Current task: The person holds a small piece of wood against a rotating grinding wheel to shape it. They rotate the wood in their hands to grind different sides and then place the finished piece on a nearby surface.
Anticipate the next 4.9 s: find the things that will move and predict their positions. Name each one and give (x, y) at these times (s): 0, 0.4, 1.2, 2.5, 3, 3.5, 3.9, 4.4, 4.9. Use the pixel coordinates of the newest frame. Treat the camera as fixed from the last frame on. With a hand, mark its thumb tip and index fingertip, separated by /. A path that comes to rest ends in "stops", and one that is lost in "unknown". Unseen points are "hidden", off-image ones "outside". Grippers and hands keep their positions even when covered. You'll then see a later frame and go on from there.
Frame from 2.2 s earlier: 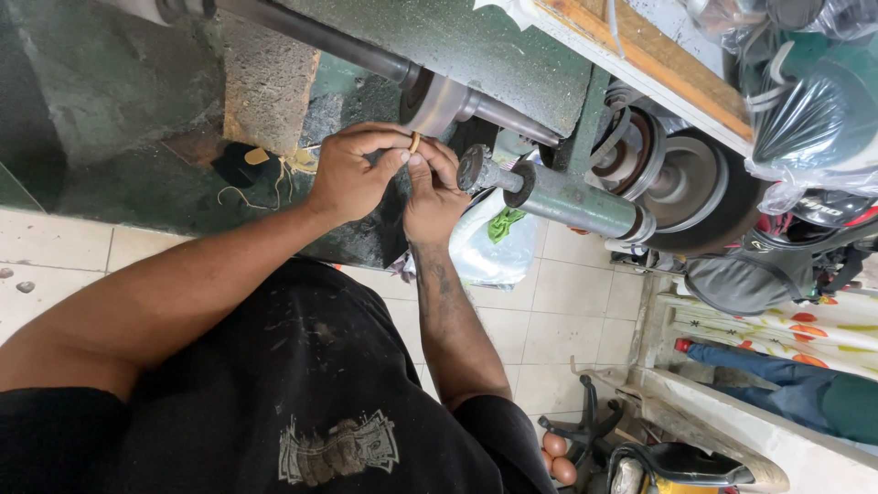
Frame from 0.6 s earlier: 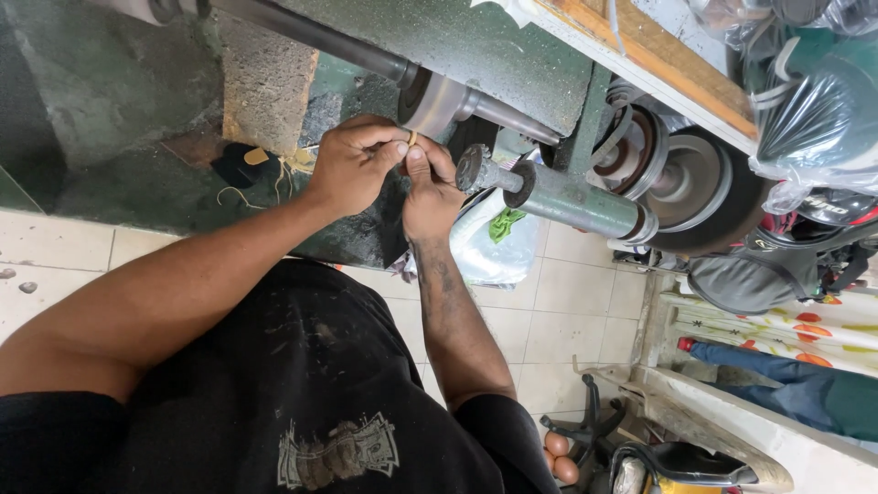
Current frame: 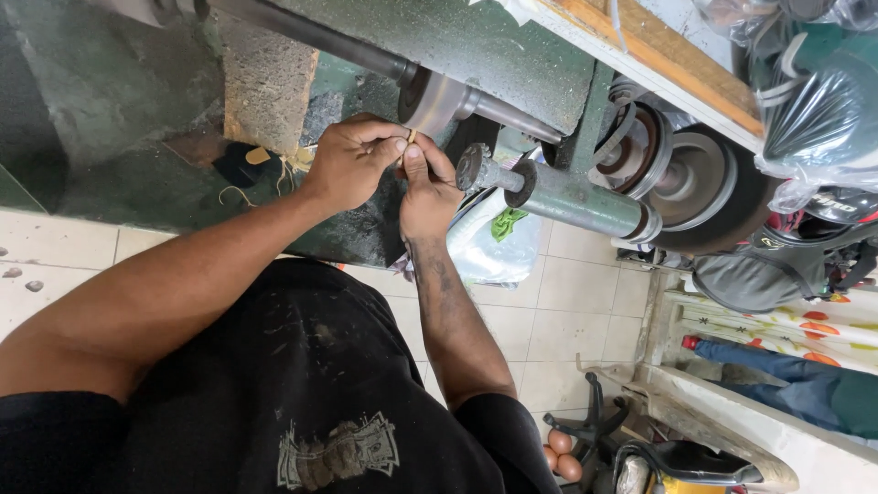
small flat tan wood piece: (412, 139) (411, 139) (411, 146) (380, 183) (415, 147) (408, 140) (401, 134) (406, 131) (402, 151)
left hand: (400, 138)/(403, 130) (401, 137)/(404, 128) (401, 143)/(408, 131) (370, 188)/(380, 169) (400, 214)/(421, 148) (398, 191)/(422, 140) (391, 186)/(406, 149) (388, 183)/(422, 138) (383, 154)/(405, 147)
right hand: (412, 147)/(414, 137) (413, 147)/(417, 135) (414, 153)/(418, 135) (397, 182)/(396, 176) (434, 156)/(419, 169) (418, 152)/(408, 154) (409, 142)/(399, 146) (412, 141)/(405, 145) (409, 166)/(401, 173)

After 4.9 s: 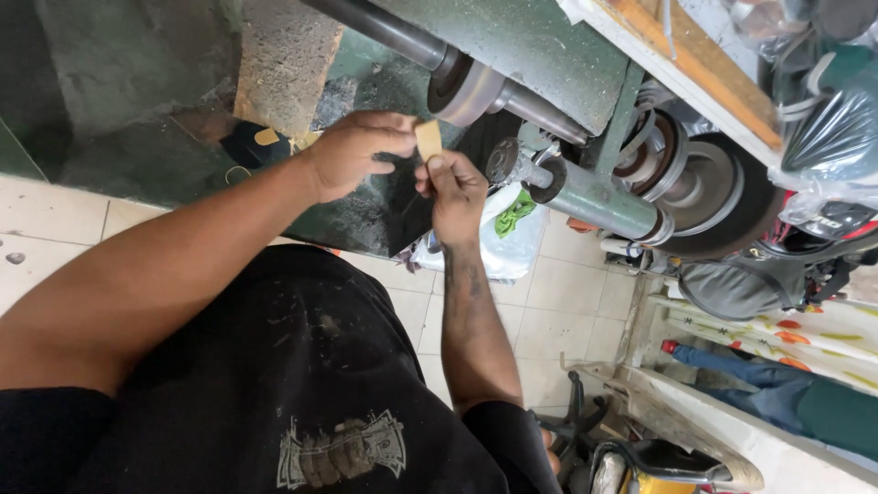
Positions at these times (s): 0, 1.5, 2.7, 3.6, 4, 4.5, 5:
small flat tan wood piece: (428, 140) (439, 129) (449, 132) (428, 128) (423, 109) (427, 110) (445, 135)
left hand: (412, 141)/(432, 135) (431, 126)/(435, 125) (443, 207)/(459, 149) (412, 132)/(422, 142) (415, 111)/(423, 121) (423, 110)/(430, 118) (425, 140)/(435, 145)
right hand: (432, 155)/(424, 162) (448, 179)/(436, 138) (455, 140)/(442, 147) (442, 166)/(424, 114) (432, 158)/(426, 96) (431, 161)/(426, 111) (450, 201)/(442, 118)

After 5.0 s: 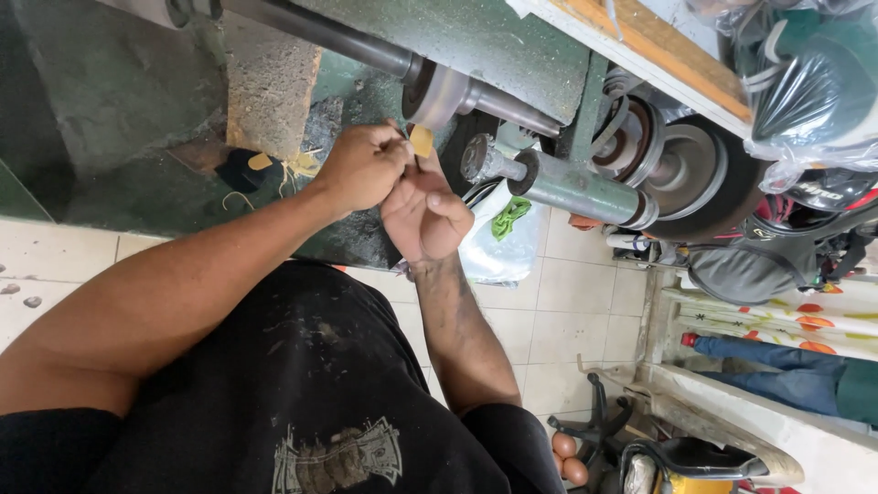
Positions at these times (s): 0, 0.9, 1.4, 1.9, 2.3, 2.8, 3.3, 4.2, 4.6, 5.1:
small flat tan wood piece: (421, 141) (398, 114) (405, 167) (405, 127) (415, 133) (413, 153) (423, 136) (423, 140) (416, 137) (395, 136)
left hand: (403, 149)/(414, 153) (399, 126)/(406, 129) (390, 153)/(391, 158) (398, 120)/(402, 137) (407, 137)/(413, 144) (400, 172)/(402, 179) (432, 186)/(436, 148) (422, 202)/(433, 153) (414, 198)/(433, 141) (397, 139)/(397, 147)
right hand: (430, 205)/(415, 125) (402, 160)/(388, 110) (410, 166)/(402, 161) (414, 167)/(404, 121) (423, 187)/(410, 131) (419, 169)/(408, 178) (430, 126)/(422, 138) (434, 137)/(424, 149) (428, 138)/(417, 150) (402, 157)/(392, 157)

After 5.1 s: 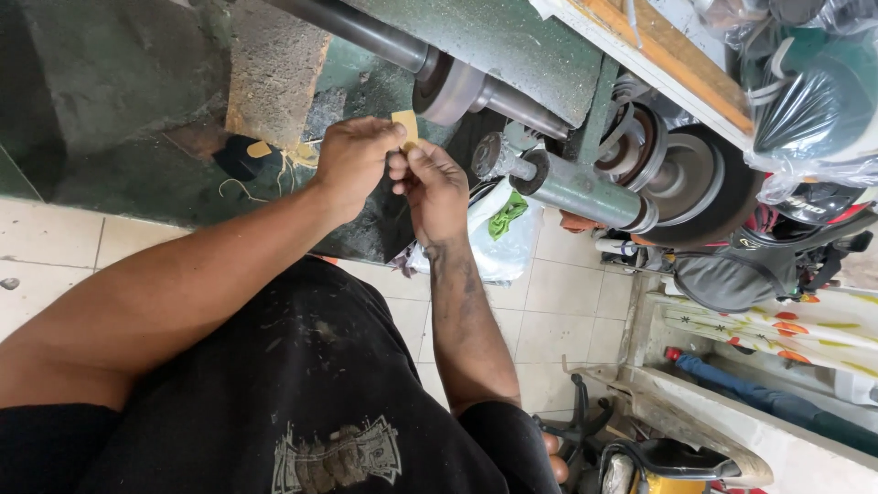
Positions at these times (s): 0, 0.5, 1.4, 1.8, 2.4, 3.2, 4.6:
small flat tan wood piece: (405, 128) (419, 124) (425, 130) (420, 127) (403, 157) (418, 125) (422, 142)
left hand: (407, 130)/(407, 139) (431, 161)/(441, 122) (423, 179)/(439, 148) (409, 179)/(437, 130) (394, 150)/(394, 160) (417, 129)/(414, 132) (421, 153)/(419, 150)
right hand: (411, 148)/(400, 148) (428, 131)/(418, 135) (424, 138)/(418, 142) (419, 139)/(413, 141) (421, 174)/(414, 176) (417, 180)/(407, 119) (423, 210)/(416, 128)

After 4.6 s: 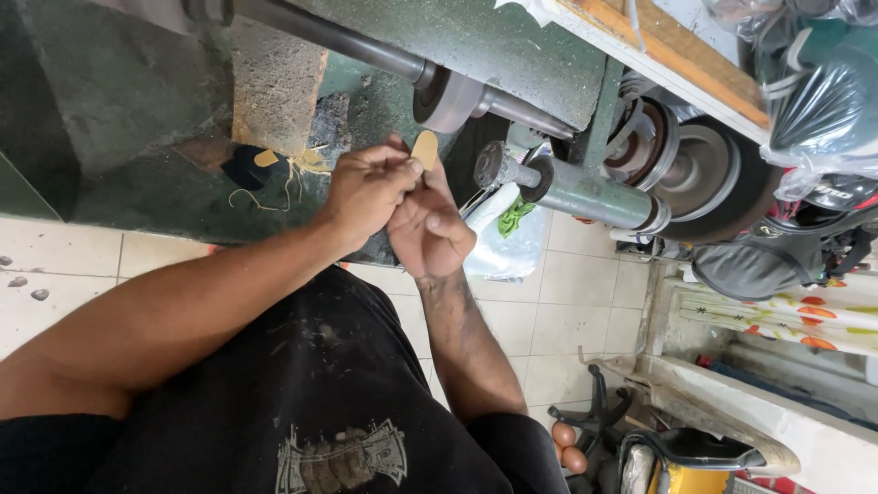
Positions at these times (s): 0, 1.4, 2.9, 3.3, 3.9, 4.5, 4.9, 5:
small flat tan wood piece: (424, 151) (415, 128) (417, 134) (420, 139) (415, 133) (412, 132) (422, 135) (424, 134)
left hand: (423, 162)/(421, 158) (413, 140)/(417, 133) (421, 139)/(424, 146) (415, 162)/(416, 165) (398, 130)/(397, 143) (405, 130)/(411, 140) (418, 134)/(418, 136) (421, 133)/(422, 133)
right hand: (428, 221)/(417, 136) (417, 156)/(408, 120) (420, 189)/(404, 113) (420, 157)/(409, 136) (421, 148)/(415, 140) (432, 171)/(411, 122) (443, 183)/(426, 128) (441, 181)/(424, 127)

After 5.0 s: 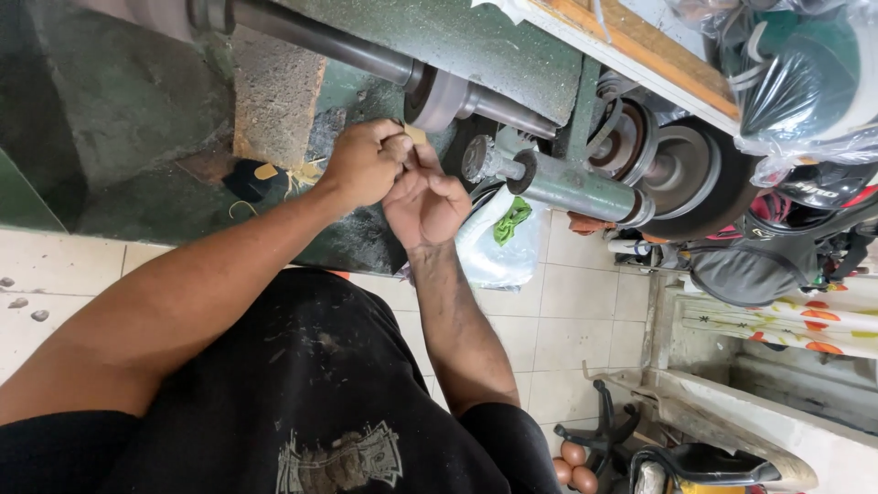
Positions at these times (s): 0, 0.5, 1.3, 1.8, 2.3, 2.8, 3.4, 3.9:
small flat tan wood piece: (414, 136) (399, 170) (430, 164) (435, 259) (673, 256) (614, 255) (639, 289) (596, 245)
left hand: (412, 136)/(413, 136) (392, 161)/(392, 165) (413, 174)/(415, 179) (405, 264)/(423, 242) (405, 286)/(408, 264) (495, 299)/(494, 279) (640, 284)/(636, 279) (532, 296)/(518, 271)
right hand: (431, 178)/(414, 128) (409, 165)/(406, 154) (442, 194)/(432, 162) (451, 275)/(445, 276) (672, 269)/(655, 266) (625, 262)/(614, 265) (638, 300)/(620, 301) (592, 257)/(583, 255)

